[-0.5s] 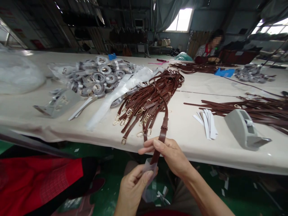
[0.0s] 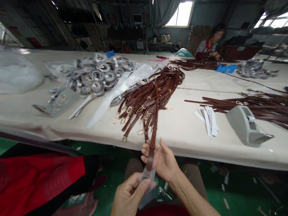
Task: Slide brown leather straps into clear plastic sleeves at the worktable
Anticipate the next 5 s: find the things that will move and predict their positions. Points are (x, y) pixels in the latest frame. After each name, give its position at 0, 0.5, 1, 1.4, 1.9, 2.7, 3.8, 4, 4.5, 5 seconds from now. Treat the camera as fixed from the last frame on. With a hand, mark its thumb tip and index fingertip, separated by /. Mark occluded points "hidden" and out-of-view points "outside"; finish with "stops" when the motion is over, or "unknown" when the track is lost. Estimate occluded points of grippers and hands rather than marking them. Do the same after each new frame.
brown leather strap: (153, 144) (156, 126) (160, 126) (160, 126) (159, 127) (159, 124) (178, 75) (175, 76) (172, 106) (168, 117)
clear plastic sleeve: (148, 185) (151, 171) (153, 166) (154, 166) (150, 165) (155, 174) (163, 129) (162, 127) (160, 133) (155, 147)
left hand: (149, 180)/(150, 183) (153, 166)/(154, 165) (157, 162)/(156, 159) (159, 166)/(159, 165) (156, 162)/(154, 156) (160, 169)/(164, 166) (174, 129)/(172, 133) (173, 128)/(170, 132) (167, 136)/(165, 143) (164, 144)/(161, 144)
right hand: (160, 138)/(149, 142) (152, 142)/(147, 145) (157, 146)/(149, 146) (157, 143)/(148, 143) (155, 148)/(147, 148) (157, 136)/(151, 138) (178, 84)/(169, 89) (176, 91)/(167, 93) (178, 93)/(166, 90) (170, 93)/(158, 98)

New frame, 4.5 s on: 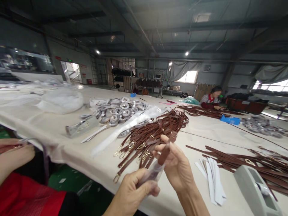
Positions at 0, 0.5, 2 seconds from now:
brown leather strap: (166, 151) (161, 161) (155, 150)
clear plastic sleeve: (152, 177) (145, 193) (142, 193)
left hand: (158, 181)/(155, 192) (154, 191)/(152, 193) (149, 190)/(149, 194)
right hand: (169, 142)/(163, 137) (163, 141)/(155, 142) (146, 155)/(137, 163)

